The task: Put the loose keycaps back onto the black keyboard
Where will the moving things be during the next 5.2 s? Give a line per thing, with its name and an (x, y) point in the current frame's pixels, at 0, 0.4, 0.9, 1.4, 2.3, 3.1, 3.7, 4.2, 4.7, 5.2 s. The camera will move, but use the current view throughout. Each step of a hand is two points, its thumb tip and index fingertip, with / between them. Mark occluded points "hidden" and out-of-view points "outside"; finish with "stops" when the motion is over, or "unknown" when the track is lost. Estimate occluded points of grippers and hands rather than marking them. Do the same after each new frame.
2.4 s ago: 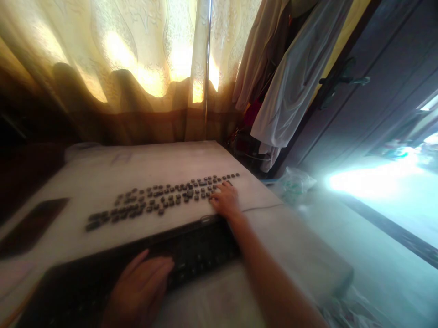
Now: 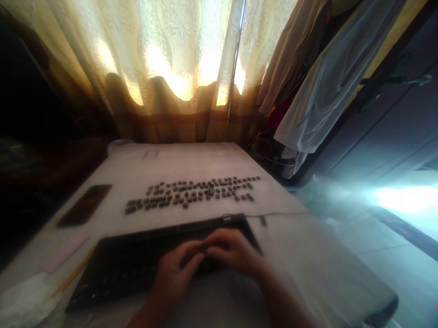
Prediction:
small black keycap: (205, 248) (203, 250) (207, 255) (219, 263) hidden hidden hidden hidden hidden hidden
small black keycap: (237, 199) (237, 199) (237, 199) (237, 199) (237, 199) (237, 199) (237, 196) (241, 204) (243, 244) (242, 245)
left hand: (203, 255)/(204, 248) (201, 254)/(205, 247) (201, 264)/(205, 257) (212, 271)/(218, 265) (232, 271)/(236, 251) (223, 266)/(234, 254) (219, 265)/(234, 254) (220, 266)/(234, 254) (224, 265)/(234, 253) (225, 266)/(234, 254)
right hand: (206, 252)/(201, 248) (205, 253)/(201, 250) (242, 242)/(241, 240) (240, 250)/(237, 246) (241, 245)/(235, 245) (250, 216)/(244, 217) (238, 200)/(234, 196) (240, 206)/(236, 204) (245, 247)/(238, 242) (245, 247)/(238, 244)

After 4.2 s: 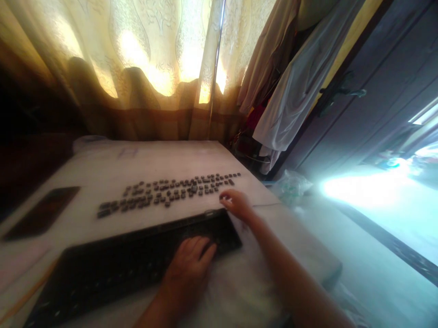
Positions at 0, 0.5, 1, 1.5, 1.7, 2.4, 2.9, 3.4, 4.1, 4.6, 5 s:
small black keycap: (222, 200) (224, 236) (223, 237) (223, 236) (222, 236) (223, 237) (223, 237) hidden hidden hidden hidden
small black keycap: (226, 193) (226, 193) (226, 193) (226, 193) (226, 193) (226, 193) (226, 193) (226, 193) (228, 198) (229, 235) (229, 235)
right hand: (222, 201)/(218, 200) (226, 239)/(220, 236) (227, 239)/(219, 237) (225, 239)/(219, 238) (226, 238)/(220, 239) (230, 223)/(225, 222) (231, 215)/(228, 216) (229, 194)/(224, 189) (228, 201)/(226, 199) (232, 239)/(227, 234) (233, 239)/(227, 236)

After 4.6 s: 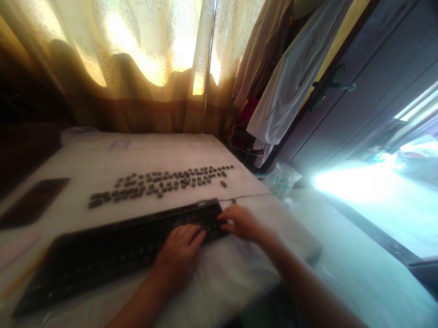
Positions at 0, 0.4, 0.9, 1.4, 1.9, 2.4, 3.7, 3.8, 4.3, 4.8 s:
left hand: (196, 245)/(206, 234) (196, 244)/(205, 234) (196, 245)/(205, 234) (196, 245)/(206, 234) (196, 245)/(205, 234) (204, 244)/(212, 232) (218, 237)/(220, 228) (218, 237)/(220, 228) (216, 237)/(220, 228) (210, 237)/(219, 229)
right hand: (222, 227)/(217, 222) (222, 227)/(217, 224) (222, 223)/(223, 227) (220, 224)/(221, 226) (223, 222)/(222, 227) (226, 223)/(220, 221) (223, 225)/(217, 222) (223, 226)/(217, 223) (233, 212)/(226, 210) (231, 197)/(227, 194)

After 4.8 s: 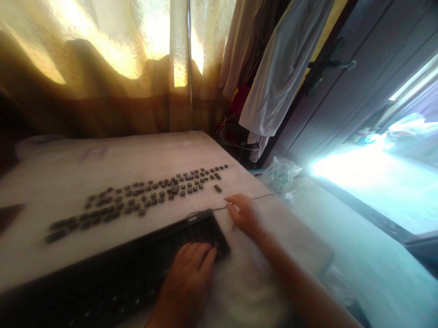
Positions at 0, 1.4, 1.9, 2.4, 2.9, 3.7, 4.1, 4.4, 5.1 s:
long black keycap: (218, 189) (220, 237) (226, 242) (222, 242) (221, 239) (226, 242) (224, 241) (223, 242) (224, 245)
left hand: (205, 264)/(215, 251) (205, 264)/(216, 250) (206, 264)/(216, 251) (206, 265)/(217, 251) (207, 265)/(222, 248) stops
right hand: (228, 205)/(222, 201) (221, 242)/(217, 231) (228, 252)/(220, 236) (227, 252)/(218, 238) (222, 251)/(222, 243) (226, 251)/(220, 237) (226, 250)/(219, 234) (230, 252)/(219, 241) (231, 250)/(223, 244)

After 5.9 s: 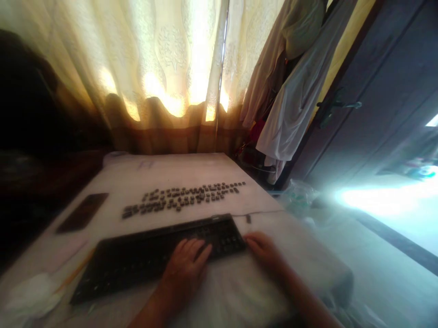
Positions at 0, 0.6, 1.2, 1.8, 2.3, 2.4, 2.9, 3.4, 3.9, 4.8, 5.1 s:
wide black keycap: (127, 215) (127, 215) (127, 215) (127, 215) (124, 217) (123, 217) (119, 214) (138, 253) (129, 253) (123, 258) (114, 266)
left hand: (200, 260)/(208, 247) (101, 265)/(104, 251) (107, 229)/(112, 223) (121, 219)/(123, 217) (122, 218)/(123, 218) (122, 218)/(123, 219) (123, 216)/(121, 217) (140, 254)/(139, 255) (122, 253)/(124, 255) (119, 266)/(125, 257) (107, 274)/(115, 265)
right hand: (246, 238)/(241, 242) (241, 231)/(237, 236) (252, 230)/(249, 233) (253, 232)/(251, 234) (252, 230)/(250, 235) (252, 230)/(250, 235) (256, 228)/(254, 227) (162, 254)/(152, 247) (143, 255)/(137, 254) (123, 249)/(125, 253) (144, 244)/(144, 247)

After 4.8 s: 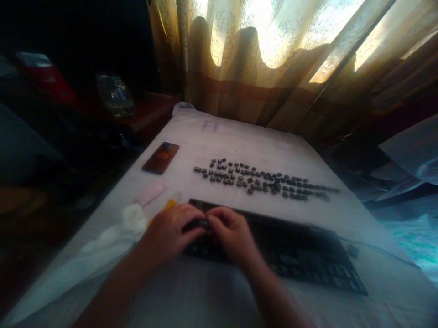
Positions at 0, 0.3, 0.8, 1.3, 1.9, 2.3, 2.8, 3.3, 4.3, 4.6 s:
wide black keycap: (203, 223) (189, 222) (190, 222) (189, 221) (190, 223) stops
left hand: (199, 229)/(203, 222) (184, 227)/(189, 221) (185, 224)/(189, 222) (183, 226)/(190, 218) (185, 225)/(187, 223) (184, 226)/(187, 226) (185, 223)/(182, 229) (185, 227)/(185, 225) stops
right hand: (206, 216)/(204, 218) (230, 221)/(223, 221) (211, 230)/(202, 222) (196, 228)/(192, 221) (196, 226)/(192, 225) (196, 227)/(191, 228) (196, 230)/(190, 224) (195, 229)/(194, 226) stops

